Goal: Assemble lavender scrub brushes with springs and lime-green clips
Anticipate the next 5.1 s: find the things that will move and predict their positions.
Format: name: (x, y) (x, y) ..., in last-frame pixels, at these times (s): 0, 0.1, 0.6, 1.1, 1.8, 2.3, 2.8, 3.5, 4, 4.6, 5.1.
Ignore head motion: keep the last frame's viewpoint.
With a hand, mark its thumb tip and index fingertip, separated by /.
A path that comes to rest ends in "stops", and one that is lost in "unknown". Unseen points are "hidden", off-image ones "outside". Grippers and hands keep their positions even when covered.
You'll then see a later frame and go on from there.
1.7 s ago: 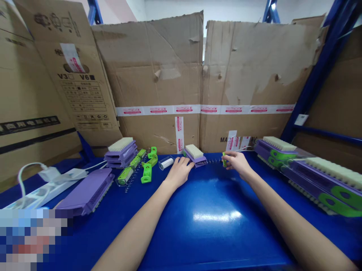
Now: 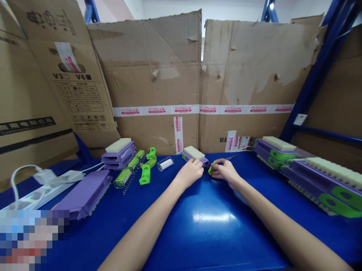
lavender scrub brush: (195, 154) (195, 154) (202, 161) (200, 166) (204, 161) (202, 161) (203, 161) (198, 159) (195, 155) (204, 161) (204, 161)
small lime-green clip: (211, 169) (212, 170) (213, 170) (213, 170) (213, 152) (210, 153) (211, 151) (205, 154) (199, 150) (207, 147) (207, 147)
white roller in clear holder: (165, 163) (165, 163) (165, 163) (165, 163) (165, 163) (165, 163) (165, 163) (165, 163) (165, 163) (162, 166) (174, 157)
left hand: (201, 171)/(200, 172) (204, 172)/(204, 172) (196, 169)/(198, 154) (203, 178)/(195, 158) (202, 170)/(197, 152) (200, 168)/(195, 151) (201, 168)/(196, 152) (196, 166)/(191, 151) (201, 164)/(189, 151) (184, 157)/(181, 155) (171, 151)/(171, 155)
right hand: (211, 164)/(213, 162) (212, 164)/(213, 162) (213, 164)/(214, 160) (210, 163)/(211, 158) (212, 155)/(213, 149) (211, 156)/(212, 153) (214, 153)/(216, 153) (212, 161)/(209, 156) (204, 164)/(207, 151) (212, 156)/(216, 146) (212, 157)/(216, 146)

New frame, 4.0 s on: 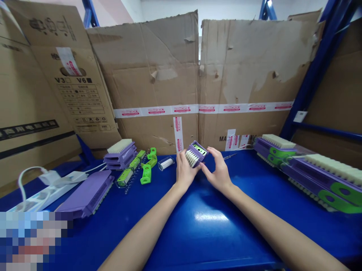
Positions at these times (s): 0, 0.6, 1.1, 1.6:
lavender scrub brush: (195, 154) (203, 159) stops
small lime-green clip: (199, 149) (206, 146) stops
white roller in clear holder: (166, 163) (162, 166) (175, 157) (174, 162)
left hand: (201, 163)/(188, 150) (184, 156)/(181, 155) (171, 151)/(172, 154) (172, 150)/(172, 156)
right hand: (203, 163)/(206, 150) (211, 155)/(215, 145) (212, 155)/(215, 145) (202, 167)/(211, 146)

